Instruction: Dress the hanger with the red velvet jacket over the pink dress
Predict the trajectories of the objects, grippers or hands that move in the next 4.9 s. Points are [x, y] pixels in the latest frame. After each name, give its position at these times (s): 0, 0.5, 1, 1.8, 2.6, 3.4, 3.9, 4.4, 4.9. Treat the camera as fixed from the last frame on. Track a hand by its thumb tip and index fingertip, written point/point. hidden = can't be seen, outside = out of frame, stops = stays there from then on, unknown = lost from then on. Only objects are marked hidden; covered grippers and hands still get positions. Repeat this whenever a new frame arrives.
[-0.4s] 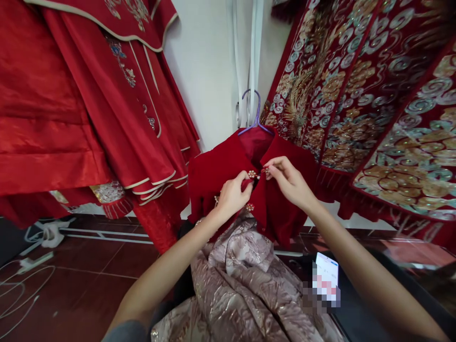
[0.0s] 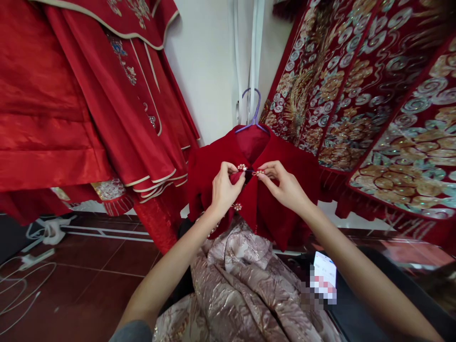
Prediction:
left hand: [243, 174]/[238, 172] [243, 176]/[245, 173] [242, 177]/[246, 173] [250, 174]/[251, 177] [241, 182]/[251, 178] [218, 188]/[219, 190] [216, 194]/[220, 192] [218, 194]/[224, 190] [218, 193]/[222, 189]
right hand: [261, 177]/[260, 172] [255, 174]/[253, 171] [255, 173]/[252, 169] [252, 173]/[251, 167] [275, 194]/[283, 182] [233, 210]/[232, 204] [237, 208]/[241, 198] [233, 202]/[234, 197] [232, 192]/[233, 190]

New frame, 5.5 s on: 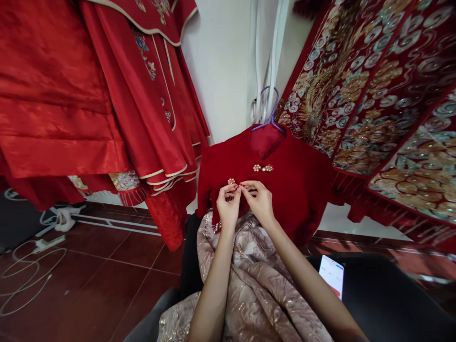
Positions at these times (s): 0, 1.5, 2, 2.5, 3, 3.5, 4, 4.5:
left hand: [240, 188]/[235, 186] [237, 221]/[231, 204] [232, 223]/[231, 214] [233, 219]/[235, 212] [236, 215]/[235, 213] [232, 215]/[234, 212] [231, 219]/[235, 212] [236, 215]/[234, 214]
right hand: [243, 187]/[242, 185] [257, 213]/[254, 209] [248, 221]/[248, 217] [242, 213]/[240, 212] [241, 212]/[239, 210] [240, 211]/[238, 209] [250, 209]/[247, 207] [242, 213]/[241, 211]

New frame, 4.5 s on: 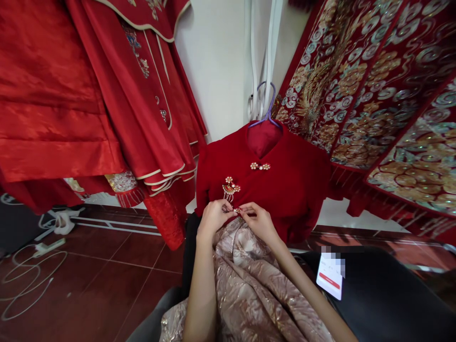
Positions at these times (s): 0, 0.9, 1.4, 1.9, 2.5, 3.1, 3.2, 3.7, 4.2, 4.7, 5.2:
red velvet jacket: [262, 182] [263, 183] [263, 182] [262, 182] [264, 185] [276, 182] [277, 181] [278, 183] [285, 183] [279, 155] [271, 159]
left hand: [236, 213]/[233, 212] [232, 211]/[232, 211] [239, 213]/[233, 213] [238, 198]/[236, 197] [235, 185]/[235, 185] [263, 170]/[264, 168] [263, 168]/[264, 168] [268, 170]/[264, 169] [265, 162]/[262, 164] [216, 162]/[216, 142] unknown
right hand: [242, 211]/[240, 209] [240, 211]/[241, 210] [240, 212]/[241, 210] [252, 225]/[250, 220] [262, 225]/[258, 221] [287, 237]/[284, 232] [288, 239]/[284, 233] [288, 240]/[284, 234] [286, 204]/[282, 198] [306, 164]/[322, 141] [331, 154]/[326, 155]

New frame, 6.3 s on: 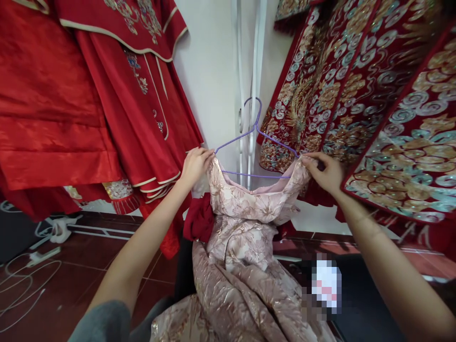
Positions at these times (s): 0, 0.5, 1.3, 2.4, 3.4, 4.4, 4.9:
left hand: [214, 157]/[217, 152] [199, 168]/[200, 169] [223, 171]/[223, 170] [226, 176]/[225, 175] [187, 166]/[189, 166] [204, 170]/[207, 176] [207, 205]/[206, 200]
right hand: [304, 161]/[303, 158] [321, 165]/[319, 166] [313, 198]/[313, 198] [293, 151]/[289, 151] [296, 151]/[291, 149] [315, 172]/[303, 173] unknown

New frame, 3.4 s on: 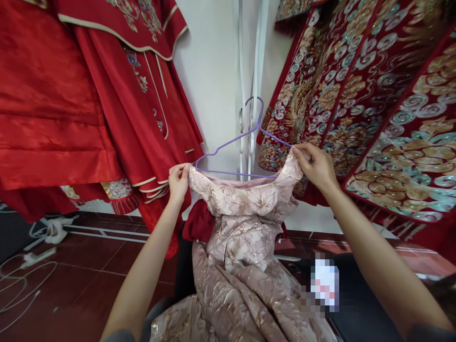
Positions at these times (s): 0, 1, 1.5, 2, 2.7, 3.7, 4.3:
red velvet jacket: [199, 222] [199, 222] [201, 220] [202, 208] [257, 178] [260, 175] [260, 192]
pink brocade dress: [244, 256] [244, 255] [242, 280] stops
left hand: [187, 166]/[189, 166] [203, 170]/[207, 176] [207, 205]/[205, 200] [206, 180]/[203, 182] [204, 158]/[202, 161] [237, 170]/[235, 170] [245, 184]/[244, 179]
right hand: [296, 151]/[291, 149] [315, 172]/[302, 173] unknown

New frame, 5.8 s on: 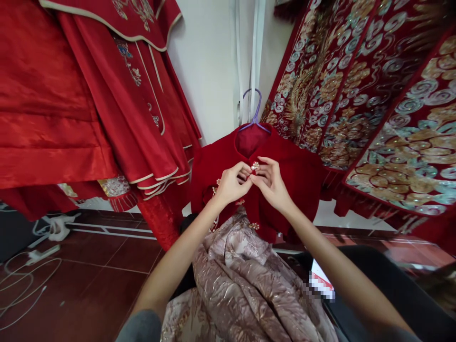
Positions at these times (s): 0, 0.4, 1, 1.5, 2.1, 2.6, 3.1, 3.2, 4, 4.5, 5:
left hand: [252, 177]/[253, 175] [244, 177]/[254, 175] [239, 197]/[237, 189] [228, 193]/[222, 186] [225, 190]/[226, 187] [225, 206]/[223, 198] [218, 215]/[209, 200] [222, 216]/[211, 201] [221, 205]/[218, 206] [217, 207]/[220, 205] [221, 210]/[221, 207]
right hand: [252, 179]/[260, 160] [259, 205]/[269, 174] [248, 212]/[237, 202] [231, 190]/[228, 186] [228, 185]/[226, 184] [239, 205]/[236, 201] [238, 221]/[238, 218] [238, 221]/[237, 220] [235, 222]/[233, 219] [227, 207]/[225, 204] [226, 206]/[225, 204]

